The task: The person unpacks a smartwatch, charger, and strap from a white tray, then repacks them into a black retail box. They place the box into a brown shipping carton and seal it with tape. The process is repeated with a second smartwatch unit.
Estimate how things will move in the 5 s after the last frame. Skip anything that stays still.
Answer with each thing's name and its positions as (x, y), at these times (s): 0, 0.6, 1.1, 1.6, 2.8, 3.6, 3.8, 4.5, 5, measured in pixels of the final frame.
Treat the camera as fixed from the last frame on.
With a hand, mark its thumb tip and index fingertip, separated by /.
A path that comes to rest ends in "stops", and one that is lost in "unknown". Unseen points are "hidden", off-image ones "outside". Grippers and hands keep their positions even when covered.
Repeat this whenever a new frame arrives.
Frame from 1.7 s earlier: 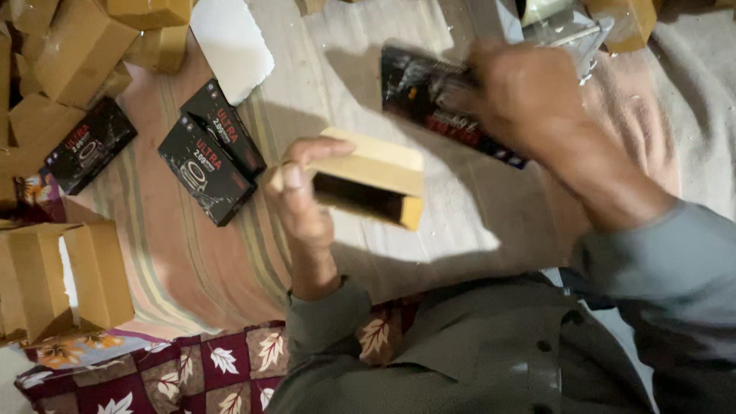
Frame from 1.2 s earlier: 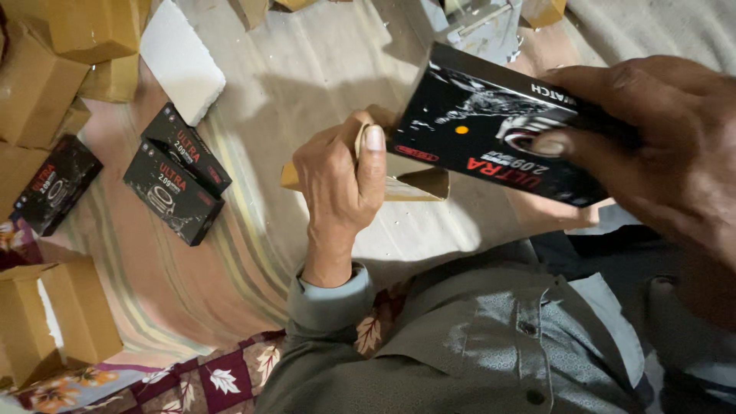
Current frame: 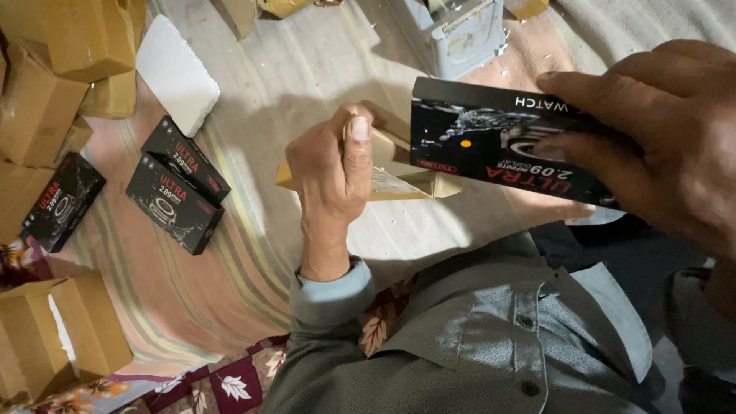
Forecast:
black smartwatch retail box: (517, 143) (398, 178) (325, 126) (362, 87) hidden hidden hidden hidden hidden
brown shipping carton: (382, 170) (361, 181) (323, 148) (353, 102) (368, 93) (380, 85) (402, 82) (336, 117) (333, 111)
left hand: (362, 117)/(373, 122) (385, 127)/(375, 124) (234, 89)/(281, 89) (308, 105)/(321, 84) (328, 80)/(323, 70) (446, 143)/(343, 77) (459, 162)/(363, 71) (391, 133)/(393, 58) (452, 84)/(438, 94)
right hand: (547, 151)/(548, 81) (409, 145)/(411, 110) (370, 173)/(358, 102) (416, 108)/(411, 73) (435, 63)/(417, 55) (420, 92)/(426, 44) (444, 91)/(433, 43) (528, 44)/(517, 35) outside

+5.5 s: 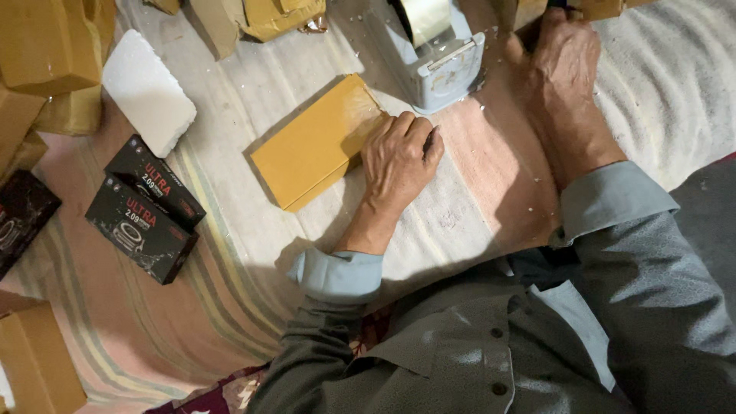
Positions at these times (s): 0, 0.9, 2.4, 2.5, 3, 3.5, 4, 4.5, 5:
strip of clear tape: hidden hidden hidden hidden hidden hidden (460, 96) (459, 97) (461, 116)
left hand: (437, 133)/(424, 139) (439, 126)/(429, 132) (414, 74)/(412, 70) (424, 56)/(414, 57) (428, 37)/(430, 46) (440, 66)/(446, 77) (449, 98)/(447, 99) (440, 130)/(435, 118) (422, 119)/(444, 99)
right hand: (522, 37)/(550, 28) (503, 57)/(522, 25) (493, 89)/(491, 81) (481, 94)/(483, 87) (461, 78)/(472, 90) (497, 64)/(466, 89) (483, 91)/(470, 98) (480, 87)/(478, 103) (480, 123)/(477, 134)

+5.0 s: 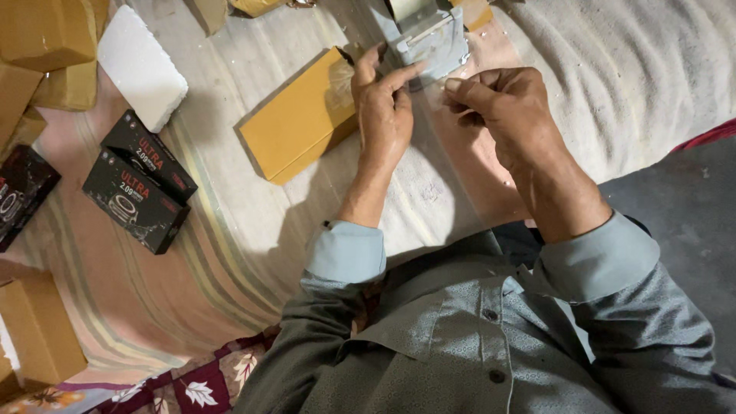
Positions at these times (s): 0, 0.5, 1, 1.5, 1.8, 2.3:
strip of clear tape: (435, 78) (441, 80) (443, 85) (378, 89) (381, 128) (490, 95)
left hand: (402, 89)/(423, 67) (442, 58)/(426, 69) (435, 80)/(421, 83) (365, 83)/(367, 84) (352, 121)/(363, 101) (377, 133)/(356, 43)
right hand: (453, 84)/(451, 96) (452, 89)/(449, 106) (446, 94)/(448, 104) (397, 105)/(395, 109) (411, 136)/(407, 142) (502, 109)/(490, 110)

